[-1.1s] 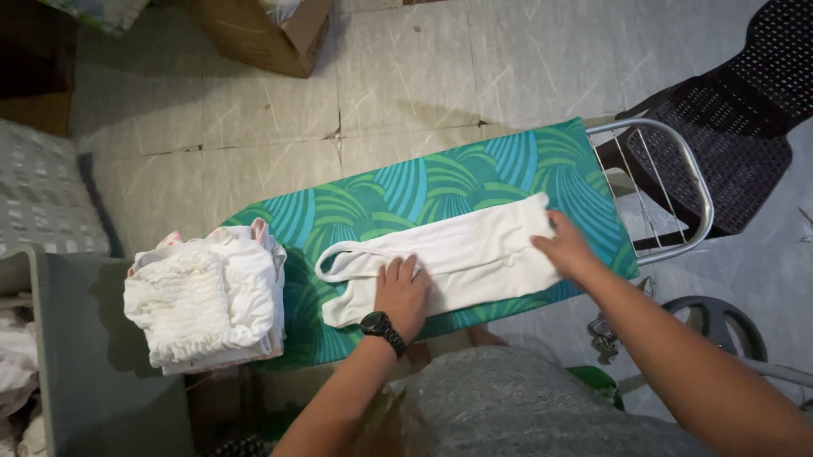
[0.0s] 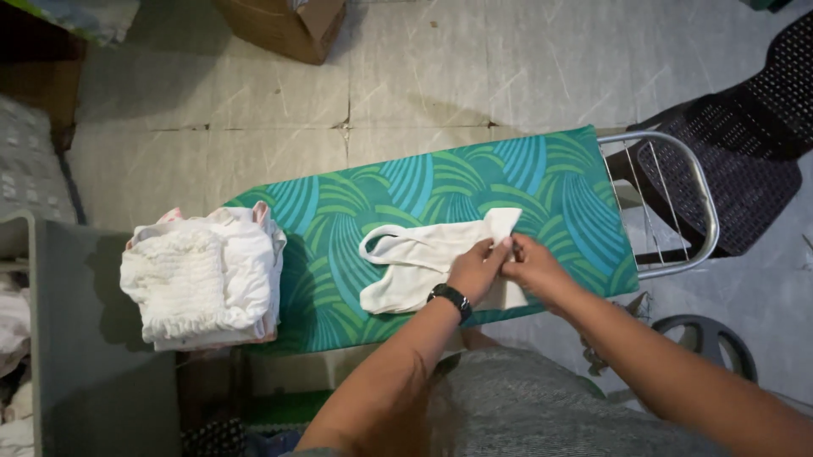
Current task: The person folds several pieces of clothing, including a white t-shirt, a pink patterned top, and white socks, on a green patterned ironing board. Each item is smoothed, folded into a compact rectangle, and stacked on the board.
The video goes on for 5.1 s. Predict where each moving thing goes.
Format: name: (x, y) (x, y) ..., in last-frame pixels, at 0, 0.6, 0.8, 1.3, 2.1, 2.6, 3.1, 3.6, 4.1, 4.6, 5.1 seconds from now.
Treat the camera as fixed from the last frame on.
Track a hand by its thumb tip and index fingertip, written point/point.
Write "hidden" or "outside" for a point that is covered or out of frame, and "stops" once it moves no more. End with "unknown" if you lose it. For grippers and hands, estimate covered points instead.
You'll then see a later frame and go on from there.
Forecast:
white tank top: (438, 264) (417, 275) (416, 274) (420, 258) (357, 274) (245, 272) (240, 264) stops
off-white thin-strapped camisole: hidden outside outside outside outside outside outside outside (105, 437) outside outside
left hand: (504, 242)/(489, 239) (391, 280)/(385, 251) (381, 279)/(371, 253) (342, 243)/(401, 236) (331, 290)/(313, 257) (195, 300)/(170, 267) (248, 256)/(228, 227) (110, 298)/(105, 289) (109, 411)/(87, 412) outside (63, 323)/(76, 276)
right hand: (495, 266)/(493, 246) (462, 285)/(466, 264) (451, 277)/(460, 262) (425, 310)/(398, 294) (362, 288)/(348, 254) (271, 288)/(283, 245) (256, 279)/(235, 244) (249, 280)/(235, 242) (236, 292)/(217, 257) (91, 374)/(38, 344) (171, 260)/(165, 236)

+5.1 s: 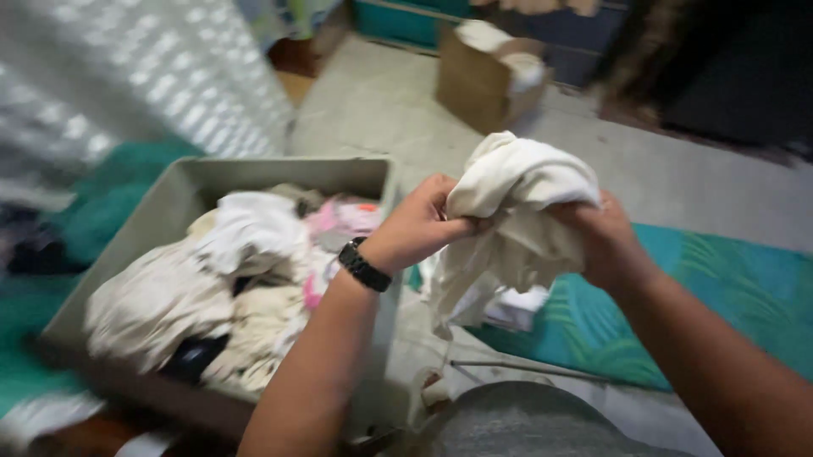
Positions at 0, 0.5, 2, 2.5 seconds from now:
off-white thin-strapped camisole: (514, 216) (704, 280) outside outside
left hand: (483, 226)/(483, 198) (614, 236)/(619, 209) (648, 94)/(641, 91) (647, 13)/(637, 23)
right hand: (556, 213)/(541, 196) (766, 297)/(770, 279) outside outside

